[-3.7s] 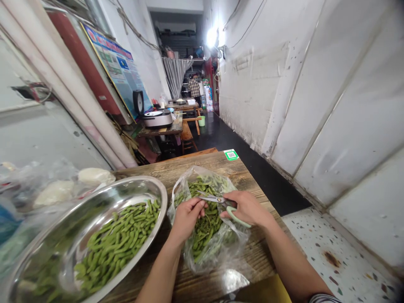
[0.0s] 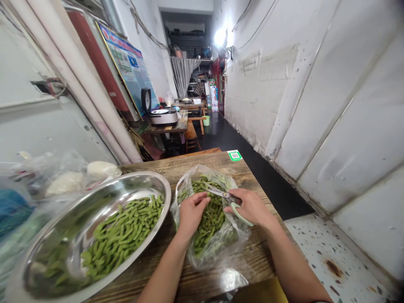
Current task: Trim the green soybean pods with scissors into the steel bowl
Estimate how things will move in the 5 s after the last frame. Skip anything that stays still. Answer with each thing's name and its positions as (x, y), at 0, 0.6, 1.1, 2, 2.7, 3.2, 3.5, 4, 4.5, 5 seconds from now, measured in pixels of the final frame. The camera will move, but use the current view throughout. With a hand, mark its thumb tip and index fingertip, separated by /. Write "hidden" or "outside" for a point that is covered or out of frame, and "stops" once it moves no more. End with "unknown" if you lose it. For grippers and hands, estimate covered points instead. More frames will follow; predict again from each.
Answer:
scissors with pale green handles: (229, 197) (227, 202) (228, 204) (228, 198) (227, 206) (227, 202) (228, 195) (229, 193) (227, 194) (225, 195)
green soybean pod: (203, 198) (203, 199) (205, 202) (201, 194) (204, 201) (187, 202) hidden hidden hidden hidden
left hand: (210, 198)/(208, 193) (210, 199)/(210, 199) (214, 203)/(211, 203) (202, 195)/(199, 196) (204, 205)/(203, 203) (185, 201)/(184, 202) unknown
right hand: (226, 210)/(229, 200) (223, 216)/(230, 208) (227, 218)/(232, 211) (225, 212)/(227, 198) (223, 220)/(229, 210) (224, 214)/(230, 206) (223, 204)/(230, 201) (225, 202)/(231, 198) (225, 204)/(230, 198) (230, 206)/(228, 189)

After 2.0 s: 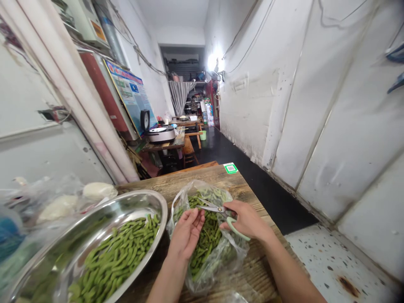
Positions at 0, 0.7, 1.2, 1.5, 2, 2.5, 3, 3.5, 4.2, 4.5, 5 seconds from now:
scissors with pale green handles: (224, 211) (223, 220) (224, 216) (224, 209) (225, 207) (224, 207) (221, 209) (209, 208) stops
green soybean pod: (198, 210) (201, 217) (183, 219) hidden hidden hidden hidden hidden hidden hidden hidden
left hand: (198, 210)/(195, 211) (201, 221)/(199, 219) (181, 217)/(180, 219) unknown
right hand: (221, 226)/(223, 211) (219, 235)/(226, 224) (221, 229)/(227, 220) (219, 218)/(227, 215) (221, 216)/(227, 212) (222, 219)/(227, 211) (227, 220)/(224, 202) (213, 218)/(212, 209) (247, 182)/(250, 194) (243, 187)/(248, 198) (240, 190)/(246, 200)

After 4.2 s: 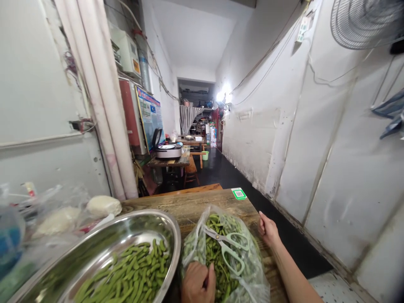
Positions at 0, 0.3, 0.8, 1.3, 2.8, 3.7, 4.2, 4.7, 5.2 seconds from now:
scissors with pale green handles: (224, 241) (224, 241) (224, 241) (224, 241) (250, 250) (254, 246) (255, 242) (255, 245) (254, 249)
left hand: (210, 266)/(208, 287) (209, 266)/(209, 287) (209, 266)/(209, 287) (210, 267)/(208, 290) (229, 217)/(222, 217) unknown
right hand: (261, 211)/(263, 226) (255, 216)/(260, 229) (251, 219)/(257, 232) (254, 211)/(256, 225) (247, 256)/(250, 239) (250, 252)/(254, 238) (249, 246)/(254, 233) (248, 248)/(254, 235) (249, 252)/(253, 237)

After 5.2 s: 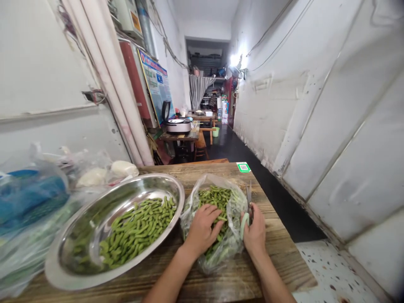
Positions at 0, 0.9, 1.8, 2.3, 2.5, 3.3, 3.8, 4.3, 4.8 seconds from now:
scissors with pale green handles: (249, 212) (240, 227) (241, 222) (233, 230) (232, 230) (235, 227) (235, 228) (239, 222) (239, 227)
green soybean pod: hidden (211, 211) (206, 214) (206, 218) (209, 220) (203, 218) (207, 219) (189, 207) hidden
left hand: (221, 221)/(224, 213) (215, 212)/(219, 216) (209, 217)/(210, 211) (213, 220)/(213, 223) (213, 221)/(214, 221) (209, 219)/(204, 218) (210, 223)/(213, 218) (188, 212)/(189, 204) (213, 224)/(216, 222)
right hand: (244, 214)/(250, 203) (233, 238)/(236, 221) (233, 236)/(237, 217) (226, 246)/(229, 225) (225, 249)/(230, 233) (231, 245)/(235, 228) (231, 248)/(234, 230) (234, 240)/(239, 227) (235, 243)/(239, 227)

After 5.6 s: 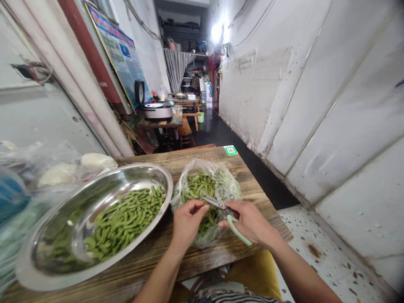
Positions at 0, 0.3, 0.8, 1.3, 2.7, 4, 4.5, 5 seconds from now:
scissors with pale green handles: (225, 210) (226, 206) (225, 206) (229, 206) (228, 203) (222, 206) (223, 208) (230, 203)
green soybean pod: (202, 205) (199, 200) (195, 200) (190, 198) hidden hidden hidden hidden
left hand: (209, 206)/(207, 206) (204, 201)/(201, 199) (202, 200)/(199, 200) (192, 195)/(190, 196) unknown
right hand: (220, 225)/(227, 218) (221, 220)/(227, 210) (219, 223)/(222, 205) (224, 219)/(230, 212) (223, 220)/(226, 204) (217, 223)/(223, 210) (218, 220)/(225, 217) (226, 213)/(230, 209)

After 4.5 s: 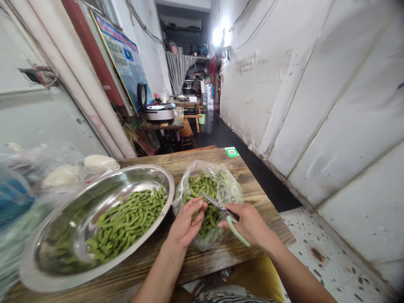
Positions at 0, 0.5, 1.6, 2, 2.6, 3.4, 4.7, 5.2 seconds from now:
scissors with pale green handles: (224, 210) (231, 204) (227, 206) (226, 205) (230, 201) (227, 207) (226, 207) hidden
right hand: (219, 222)/(227, 219) (227, 215)/(232, 211) (224, 225)/(226, 206) (223, 224)/(225, 206) (225, 215)/(229, 204) (221, 223)/(225, 206) (223, 219)/(228, 213) (214, 219)/(218, 207)

